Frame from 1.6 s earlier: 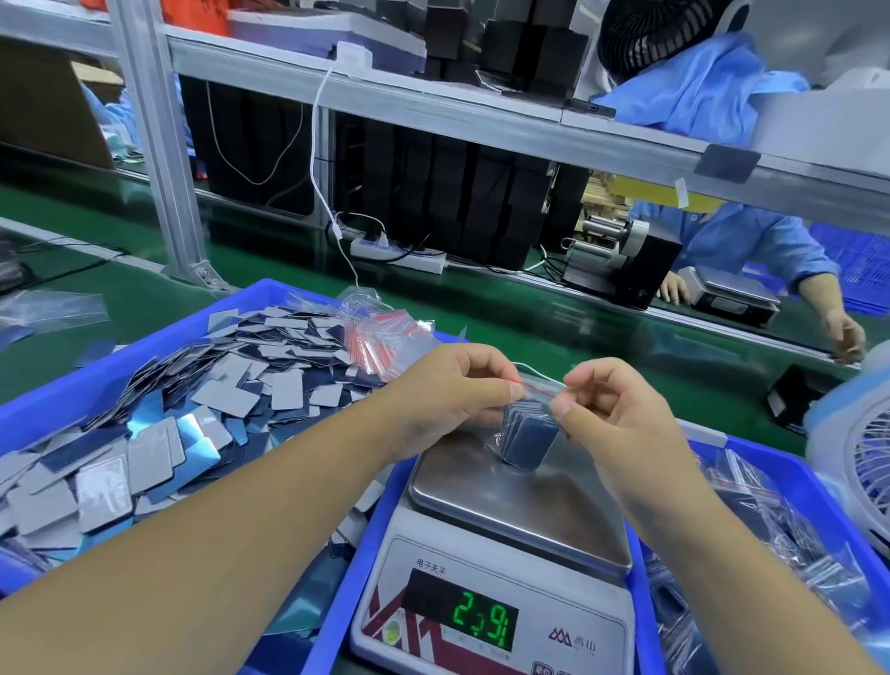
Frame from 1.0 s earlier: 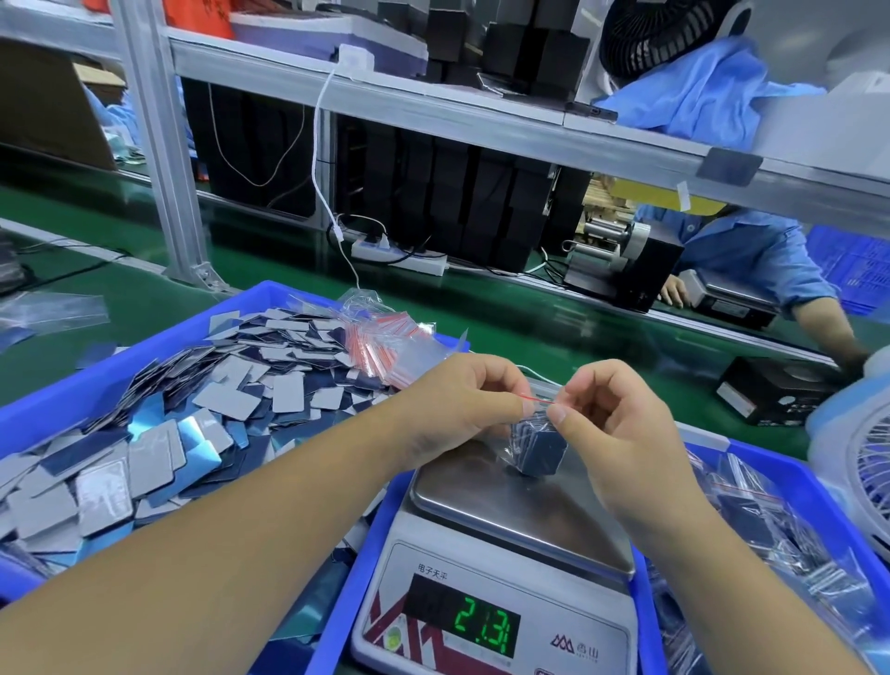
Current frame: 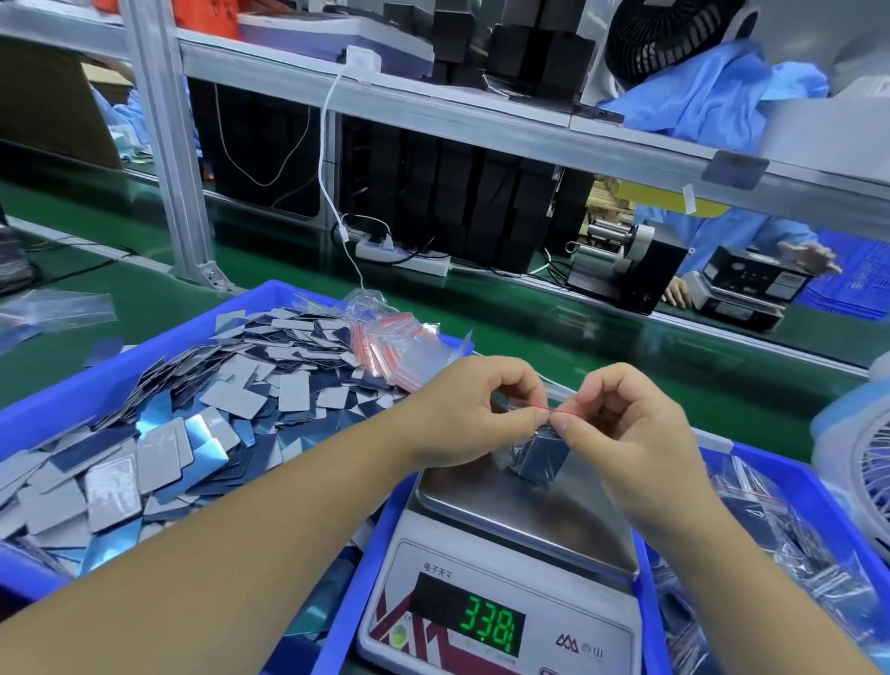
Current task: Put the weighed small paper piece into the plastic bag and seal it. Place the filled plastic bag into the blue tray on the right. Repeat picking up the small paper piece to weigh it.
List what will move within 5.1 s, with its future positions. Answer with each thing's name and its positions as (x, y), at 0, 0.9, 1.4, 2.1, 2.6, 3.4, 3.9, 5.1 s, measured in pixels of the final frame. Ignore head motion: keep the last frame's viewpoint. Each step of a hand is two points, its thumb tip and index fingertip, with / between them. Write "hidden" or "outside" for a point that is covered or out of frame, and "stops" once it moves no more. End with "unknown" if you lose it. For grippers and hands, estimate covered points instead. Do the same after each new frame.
clear zip bag filled with small pieces: (540, 452) (551, 448) (758, 576) (779, 556) hidden hidden hidden hidden
left hand: (540, 412)/(541, 414) (516, 404)/(515, 408) (602, 430)/(605, 440) (415, 365)/(409, 381) (300, 292)/(320, 327) (220, 253)/(245, 281) (166, 255)/(184, 272) (278, 288)/(292, 313)
right hand: (549, 420)/(576, 408) (560, 410)/(601, 405) (734, 497)/(734, 487) (506, 455)/(515, 468) (354, 469)/(359, 452) (208, 437)/(248, 448) (200, 433)/(217, 428) (353, 382)/(359, 373)

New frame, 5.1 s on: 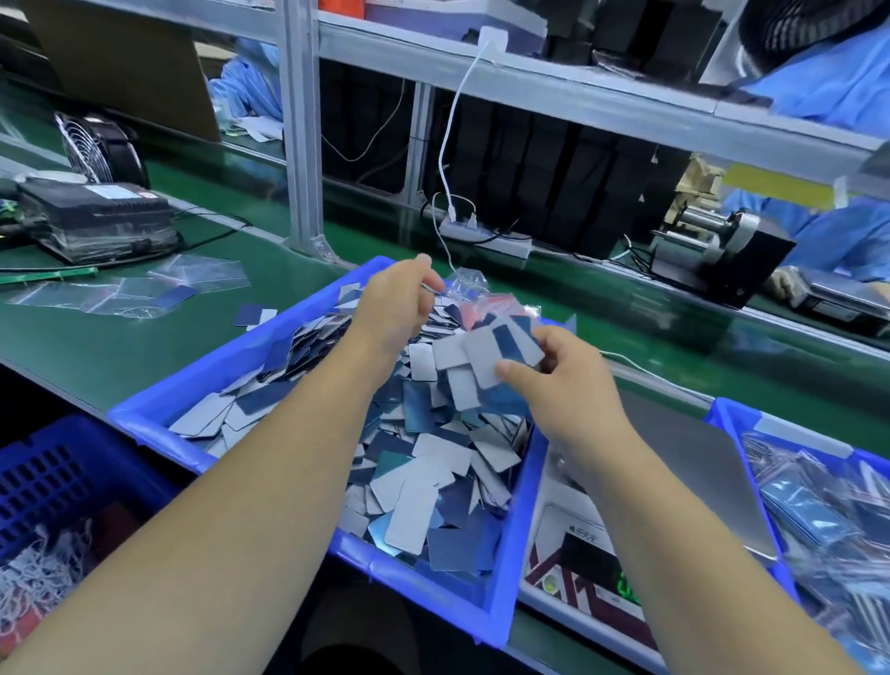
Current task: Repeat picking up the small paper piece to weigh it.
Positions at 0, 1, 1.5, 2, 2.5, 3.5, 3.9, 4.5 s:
bunch of small blue and grey pieces: (489, 362) (631, 393) (654, 467) (655, 467) (655, 467) (655, 467) (662, 473) (663, 467)
left hand: (428, 266)/(439, 290) (472, 381)/(502, 359) (473, 378)/(507, 362) (501, 379)/(491, 374) (501, 408)/(495, 376) (493, 360)/(500, 343) (648, 466)/(648, 436) (558, 376)/(561, 373)
right hand: (498, 358)/(506, 350) (623, 388)/(624, 358) (647, 442)/(645, 437) (685, 402)/(683, 389) (683, 406)/(682, 400) (656, 420)/(666, 422) (641, 473)/(640, 428) (665, 423)/(673, 419)

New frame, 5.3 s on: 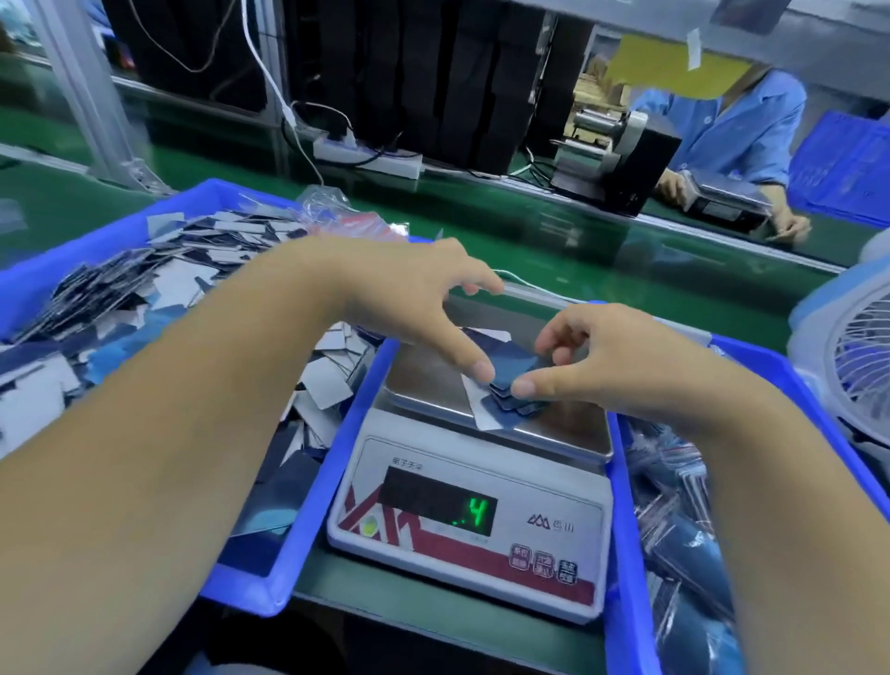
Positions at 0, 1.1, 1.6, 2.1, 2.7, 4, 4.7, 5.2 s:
bunch of small blue and grey pieces: (502, 380) (509, 350) (512, 344) (503, 335) (517, 319) (507, 315) (537, 322) (522, 316)
left hand: (496, 379)/(510, 292) (504, 398)/(539, 319) (500, 384)/(532, 327) (479, 353)/(527, 313) (489, 312)/(526, 300) (502, 337)/(532, 302) (509, 341)/(565, 245) (516, 342)/(497, 327)
right hand: (511, 386)/(535, 355) (499, 385)/(511, 351) (492, 377)/(509, 357) (492, 389)/(512, 354) (516, 316)/(555, 350) (503, 312)/(525, 308) (523, 343)/(512, 299) (517, 321)/(519, 315)

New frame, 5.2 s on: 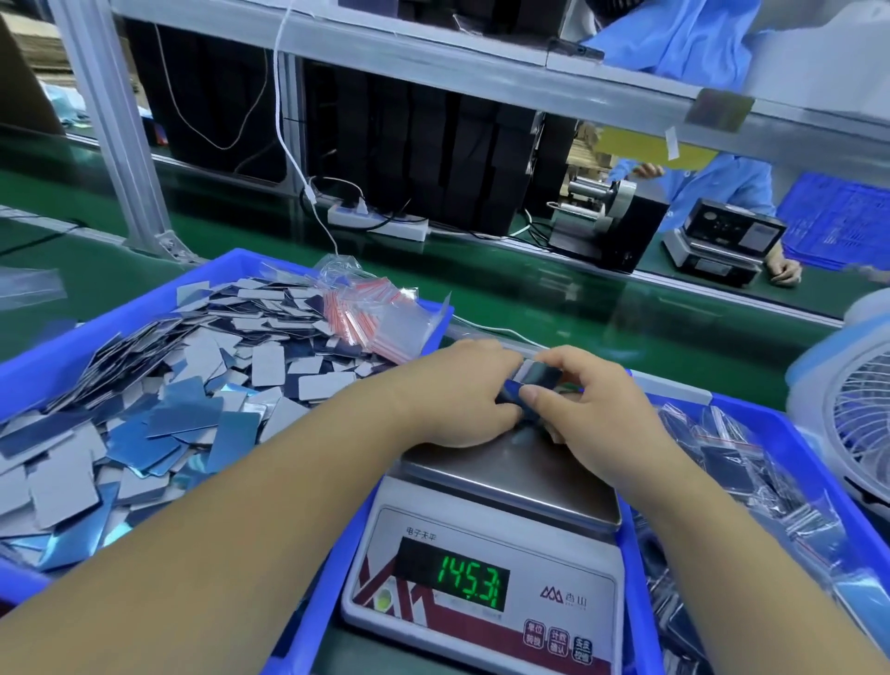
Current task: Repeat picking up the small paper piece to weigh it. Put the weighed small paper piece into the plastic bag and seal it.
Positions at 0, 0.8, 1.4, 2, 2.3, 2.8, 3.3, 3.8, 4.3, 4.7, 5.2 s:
bunch of small blue and grey pieces: (528, 383) (524, 389) (537, 396) (535, 392) (537, 395) (547, 397) (548, 399) (552, 398) (539, 395) (531, 400) (541, 355)
left hand: (524, 408)/(504, 394) (504, 389)/(529, 368) (518, 402)/(546, 362) (510, 407)/(538, 353) (514, 416)/(520, 340) (521, 420)/(533, 342) (507, 419)/(533, 349) (492, 432)/(559, 367) (440, 322)/(472, 302) (385, 334)/(374, 334) (468, 317)/(475, 315)
right hand: (524, 388)/(526, 384) (545, 368)/(533, 368) (524, 414)/(534, 370) (531, 409)/(527, 391) (522, 408)/(521, 381) (525, 405)/(508, 392) (535, 410)/(522, 396) (545, 410)/(529, 398) (549, 402)/(535, 407) (535, 406)/(516, 405) (536, 365)/(529, 347)

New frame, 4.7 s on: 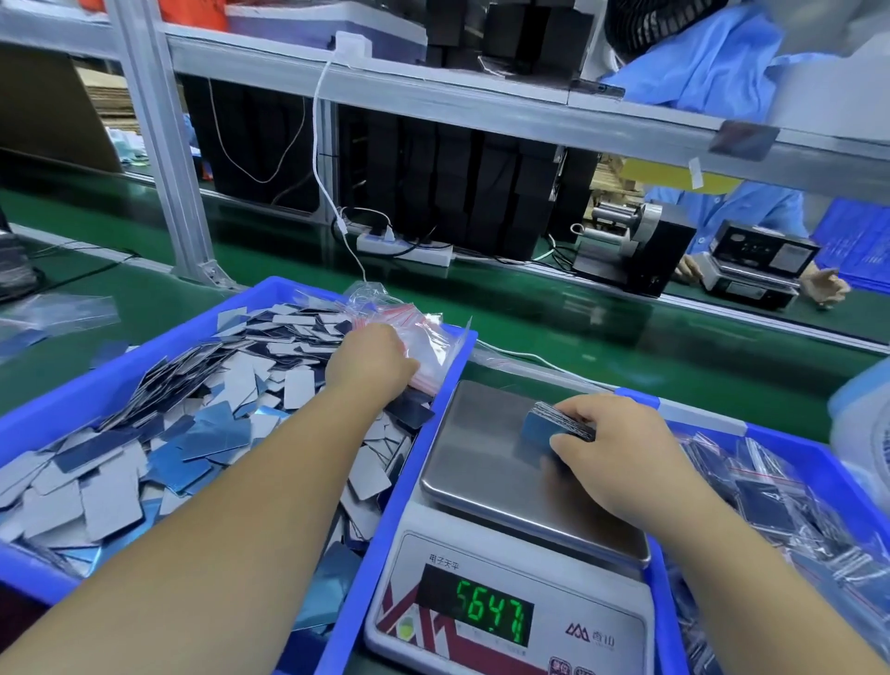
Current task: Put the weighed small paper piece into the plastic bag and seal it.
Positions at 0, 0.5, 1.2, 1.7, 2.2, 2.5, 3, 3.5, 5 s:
bunch of small blue and grey pieces: (555, 427) (564, 383) (573, 369) (566, 382) (544, 435) (551, 405) (569, 369) (563, 376) (514, 333)
small clear zip bag: hidden (506, 326) (524, 342) (471, 303) (479, 315) (477, 316) (483, 319) (498, 326) (524, 328)
left hand: (410, 359)/(400, 358) (491, 344)/(498, 342) (556, 401)/(562, 395) (513, 322)/(487, 350) (521, 354)/(506, 371) (526, 321)/(495, 364) (543, 332)/(524, 359) (549, 355)/(559, 364) (573, 377)/(569, 375)
right hand: (559, 434)/(539, 432) (560, 393)/(552, 375) (568, 380)/(558, 357) (562, 394)/(557, 384) (541, 442)/(527, 431) (545, 413)/(538, 405) (559, 382)/(561, 354) (555, 388)/(553, 364) (568, 396)/(552, 374)

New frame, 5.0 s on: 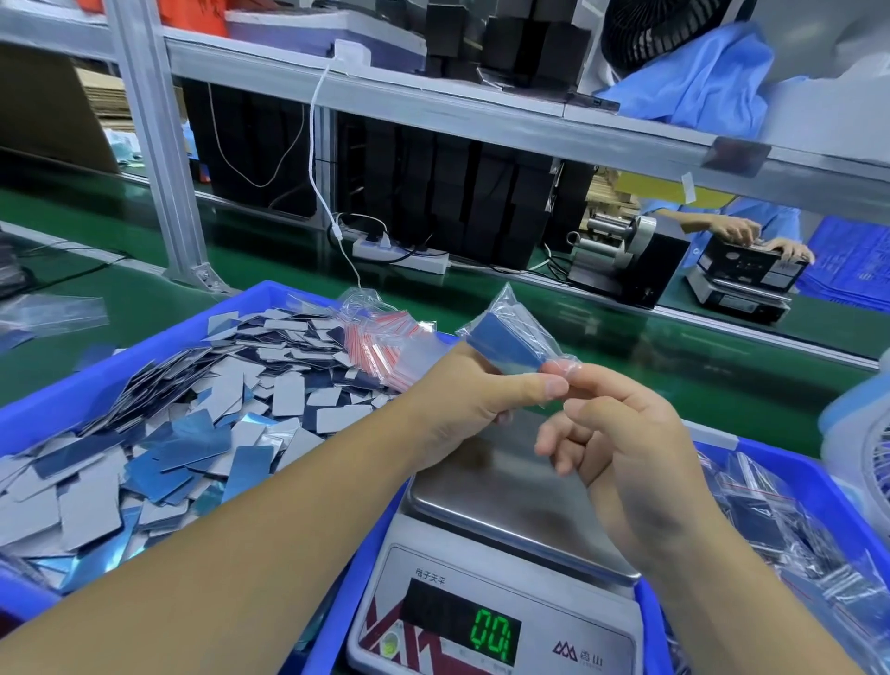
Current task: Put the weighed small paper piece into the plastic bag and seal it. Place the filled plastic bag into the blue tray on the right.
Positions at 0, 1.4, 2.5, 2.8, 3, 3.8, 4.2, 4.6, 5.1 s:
bunch of small blue and grey pieces: (506, 344) (538, 437) (537, 448) (547, 445) (549, 450) (537, 460) (537, 460) (531, 448) (622, 455)
small clear zip bag: (516, 338) (538, 426) (535, 435) (544, 434) (548, 437) (535, 458) (535, 458) (527, 444) (616, 447)
left hand: (564, 389)/(560, 387) (532, 394)/(531, 394) (547, 399)/(547, 404) (529, 397)/(531, 396) (529, 399)/(527, 398) (454, 336)/(463, 348) (467, 349)/(471, 363) (484, 365)/(486, 378) (480, 373)/(482, 389)
right hand: (559, 408)/(542, 386) (568, 397)/(575, 374) (546, 404)/(561, 391) (562, 406)/(600, 398) (564, 406)/(611, 397) (573, 414)/(567, 423) (556, 418)/(562, 432) (481, 455)/(545, 437) (617, 472)/(639, 459)

